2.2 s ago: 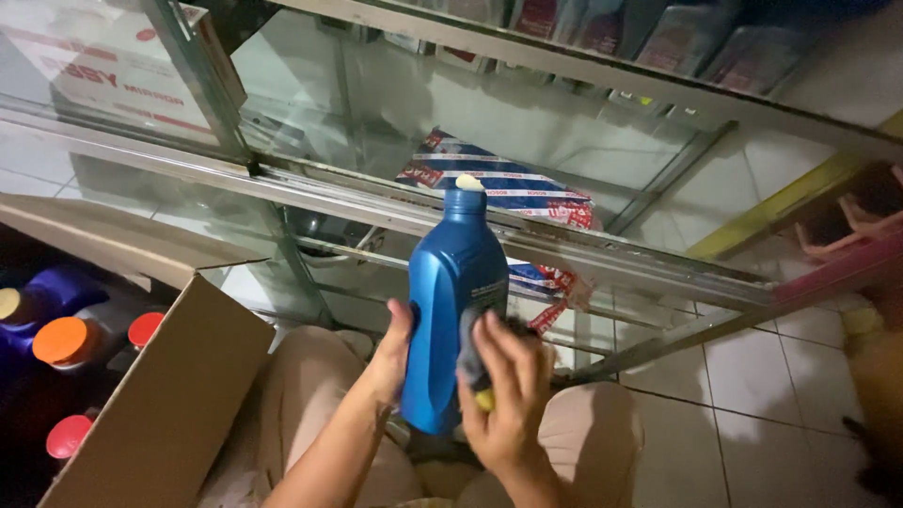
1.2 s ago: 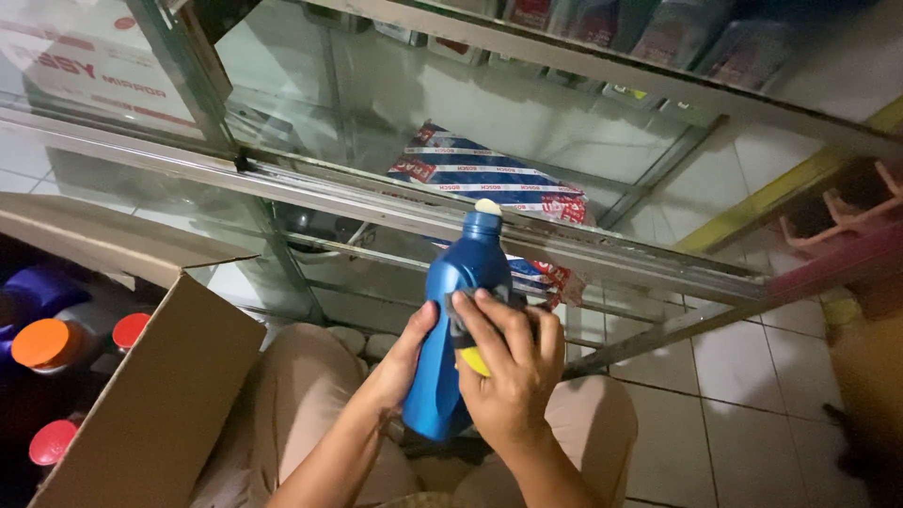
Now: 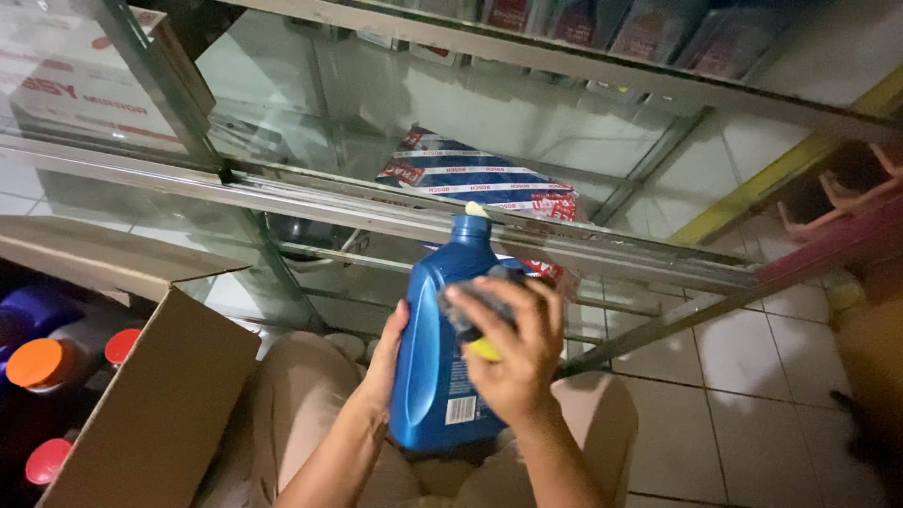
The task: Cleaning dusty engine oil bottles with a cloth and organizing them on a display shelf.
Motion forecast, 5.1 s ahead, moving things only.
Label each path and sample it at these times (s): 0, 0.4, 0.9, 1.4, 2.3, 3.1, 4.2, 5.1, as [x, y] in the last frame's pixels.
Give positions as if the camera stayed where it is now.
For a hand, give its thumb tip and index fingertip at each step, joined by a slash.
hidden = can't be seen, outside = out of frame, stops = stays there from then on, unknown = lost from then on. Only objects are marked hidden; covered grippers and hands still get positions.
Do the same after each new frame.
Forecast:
blue Shell Helix oil bottle: [449, 339] [445, 339] [463, 346] [455, 332] [424, 307] [438, 269] [433, 286] [454, 289]
gray and yellow cloth: [480, 319] [463, 335] [512, 299] [482, 308] [499, 304] [480, 379] [547, 418] [504, 348]
left hand: [397, 304]/[456, 310] [395, 306]/[454, 311] [431, 330]/[475, 330] [451, 338]/[448, 278] [355, 296]/[421, 277] [421, 275]/[430, 232] [384, 290]/[447, 286] [451, 307]/[438, 282]
right hand: [467, 336]/[453, 295] [456, 345]/[443, 302] [505, 288]/[507, 266] [457, 323]/[456, 282] [478, 302]/[495, 266] [424, 412]/[487, 330] [481, 440]/[519, 424] [487, 347]/[512, 289]

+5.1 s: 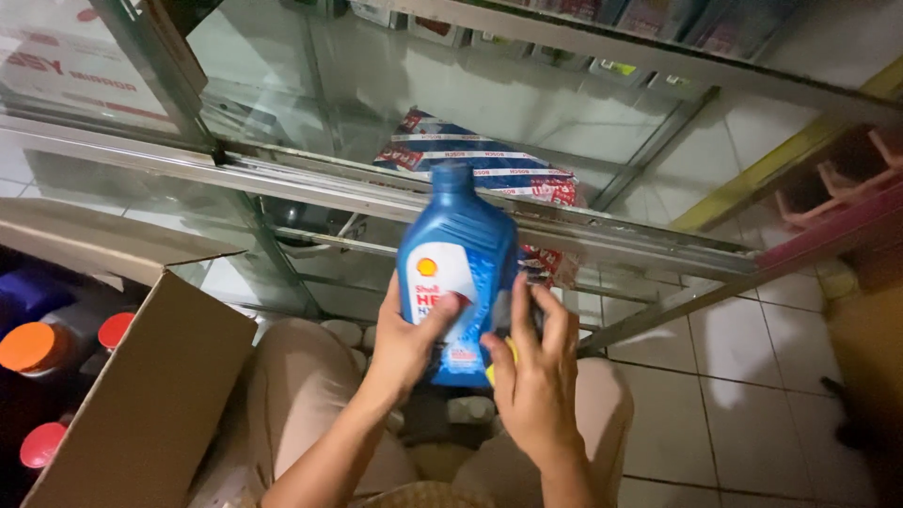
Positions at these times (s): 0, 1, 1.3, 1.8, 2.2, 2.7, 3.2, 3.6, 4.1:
blue Shell Helix oil bottle: [454, 279] [475, 308] [482, 309] [488, 297] [480, 295] [454, 275] [432, 230] [474, 230] [451, 213]
gray and yellow cloth: [505, 339] [518, 298] [537, 292] [480, 339] [497, 320] [514, 302] [522, 304] [545, 326] [484, 375]
left hand: [451, 297]/[438, 272] [443, 312]/[441, 292] [460, 320]/[442, 286] [468, 382]/[435, 287] [439, 369]/[429, 288] [421, 287]/[419, 267] [388, 243]/[396, 221] [417, 231]/[439, 203] [457, 269]/[445, 209]
right hand: [488, 337]/[514, 279] [490, 302]/[505, 274] [484, 302]/[500, 274] [437, 359]/[441, 331] [460, 331]/[469, 308] [495, 302]/[509, 279] [512, 298]/[524, 275] [488, 339]/[520, 287] [447, 361]/[494, 318]

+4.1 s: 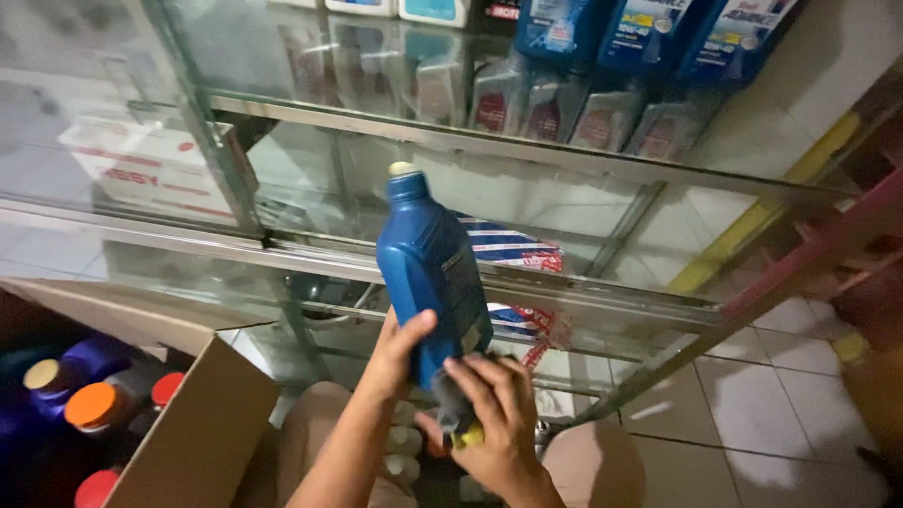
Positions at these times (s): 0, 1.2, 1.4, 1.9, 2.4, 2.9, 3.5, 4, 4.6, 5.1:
blue Shell Helix oil bottle: [435, 279] [429, 328] [394, 300] [385, 290] [376, 289] [371, 292] [380, 295] [398, 296] [394, 304] [431, 302]
gray and yellow cloth: [460, 409] [451, 284] [421, 361] [452, 330] [462, 314] [464, 307] [471, 323] [458, 352] [479, 341] [527, 359]
left hand: [438, 323]/[431, 278] [392, 352]/[441, 333] [358, 330]/[408, 304] [343, 296]/[388, 268] [336, 296]/[386, 268] [348, 304]/[383, 280] [358, 305]/[395, 283] [363, 304]/[406, 285] [363, 318]/[402, 296] [380, 318]/[421, 299]
right hand: [431, 402]/[464, 357] [440, 309]/[447, 268] [407, 390]/[404, 357] [438, 351]/[448, 316] [463, 337]/[458, 299] [466, 323]/[454, 294] [464, 339]/[460, 307] [453, 372]/[449, 334] [466, 355]/[477, 322] [491, 365]/[518, 321]

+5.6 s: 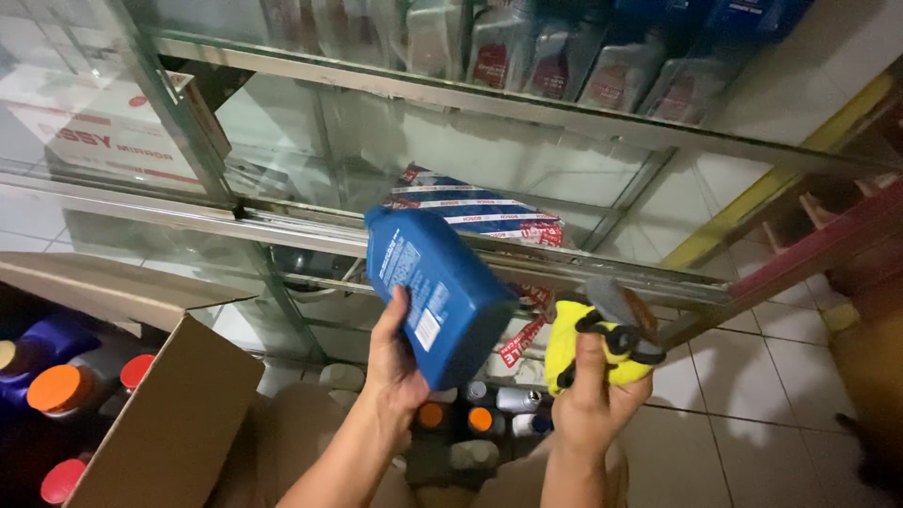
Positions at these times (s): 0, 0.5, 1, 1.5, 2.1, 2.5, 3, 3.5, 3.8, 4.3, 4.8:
blue Shell Helix oil bottle: [437, 296] [442, 288] [427, 312] [392, 292] [449, 331] [430, 302] [445, 316] [462, 304] [457, 331] [440, 307] [465, 344]
gray and yellow cloth: [600, 343] [470, 367] [514, 345] [548, 361] [523, 291] [506, 315] [513, 321] [459, 357] [513, 333] [520, 347] [555, 325]
left hand: [400, 290]/[439, 280] [406, 274]/[445, 267] [404, 302]/[439, 290] [395, 315]/[397, 285] [470, 381]/[449, 308] [455, 346]/[427, 287] [470, 364]/[436, 288] [463, 376]/[433, 318] [476, 403]/[432, 334] [455, 357]/[426, 281] [479, 402]/[461, 302]
right hand: [575, 335]/[598, 307] [465, 394]/[469, 342] [505, 347]/[515, 311] [534, 368]/[549, 335] [497, 296]/[526, 258] [483, 319]/[513, 303] [480, 330]/[521, 297] [438, 379]/[424, 343] [499, 347]/[510, 296] [508, 343]/[504, 344] [549, 307]/[536, 322]

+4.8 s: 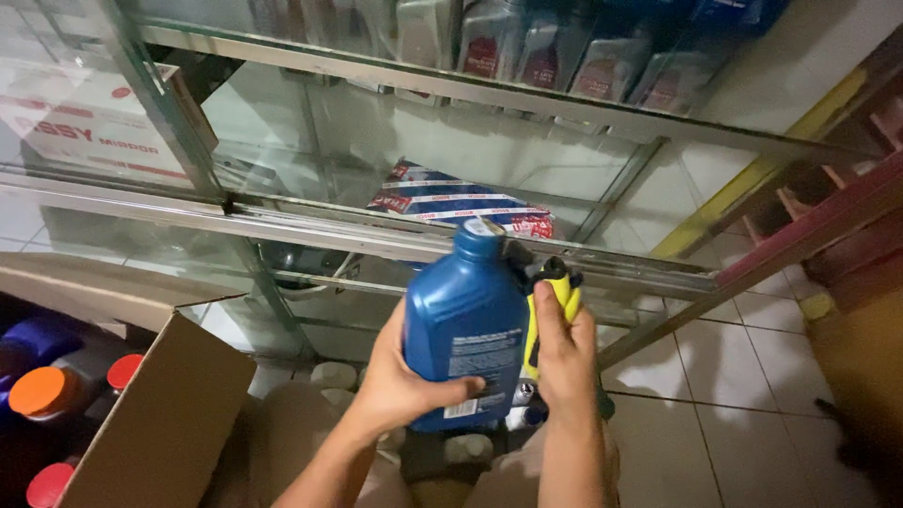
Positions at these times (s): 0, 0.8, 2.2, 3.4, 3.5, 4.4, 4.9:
blue Shell Helix oil bottle: [463, 330] [465, 286] [459, 307] [451, 314] [445, 304] [460, 342] [469, 328]
gray and yellow cloth: [550, 310] [538, 363] [448, 376] [467, 366] [468, 360] [498, 322] [539, 335]
left hand: [479, 388]/[457, 289] [461, 336]/[441, 260] [405, 324]/[457, 336] [402, 320]/[452, 321] [398, 315]/[451, 314] [477, 390]/[449, 290] [464, 390]/[435, 283]
right hand: [545, 293]/[531, 308] [479, 384]/[492, 343] [411, 392]/[419, 358] [423, 412]/[469, 330] [412, 433]/[457, 328] [470, 335]/[475, 296] [523, 322]/[517, 305]

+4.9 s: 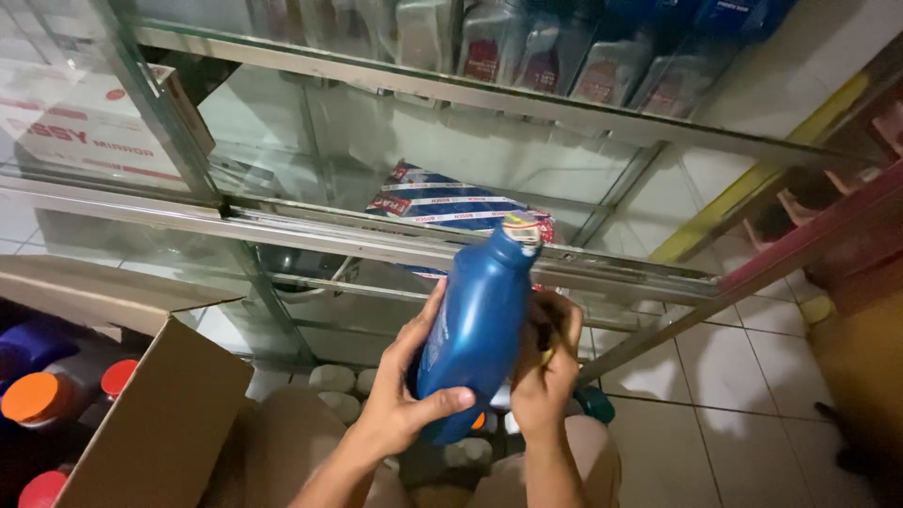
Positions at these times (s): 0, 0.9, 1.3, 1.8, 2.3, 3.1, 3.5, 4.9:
blue Shell Helix oil bottle: [474, 332] [466, 326] [468, 346] [456, 334] [444, 366] [471, 401] [482, 419] [437, 374]
gray and yellow cloth: [543, 339] [522, 335] [553, 326] [518, 357] [488, 328] [492, 321] [466, 344] [503, 343]
left hand: [470, 395]/[439, 286] [424, 372]/[461, 340] [397, 348]/[452, 344] [425, 332]/[437, 285] [417, 345]/[439, 310] [461, 394]/[460, 347] [480, 401]/[468, 370] [445, 372]/[411, 342]
right hand: [528, 325]/[521, 308] [505, 349]/[525, 308] [530, 344]/[516, 301] [460, 381]/[496, 315] [479, 362]/[484, 319] [525, 328]/[494, 314] [492, 323]/[460, 374] [471, 343]/[481, 310]

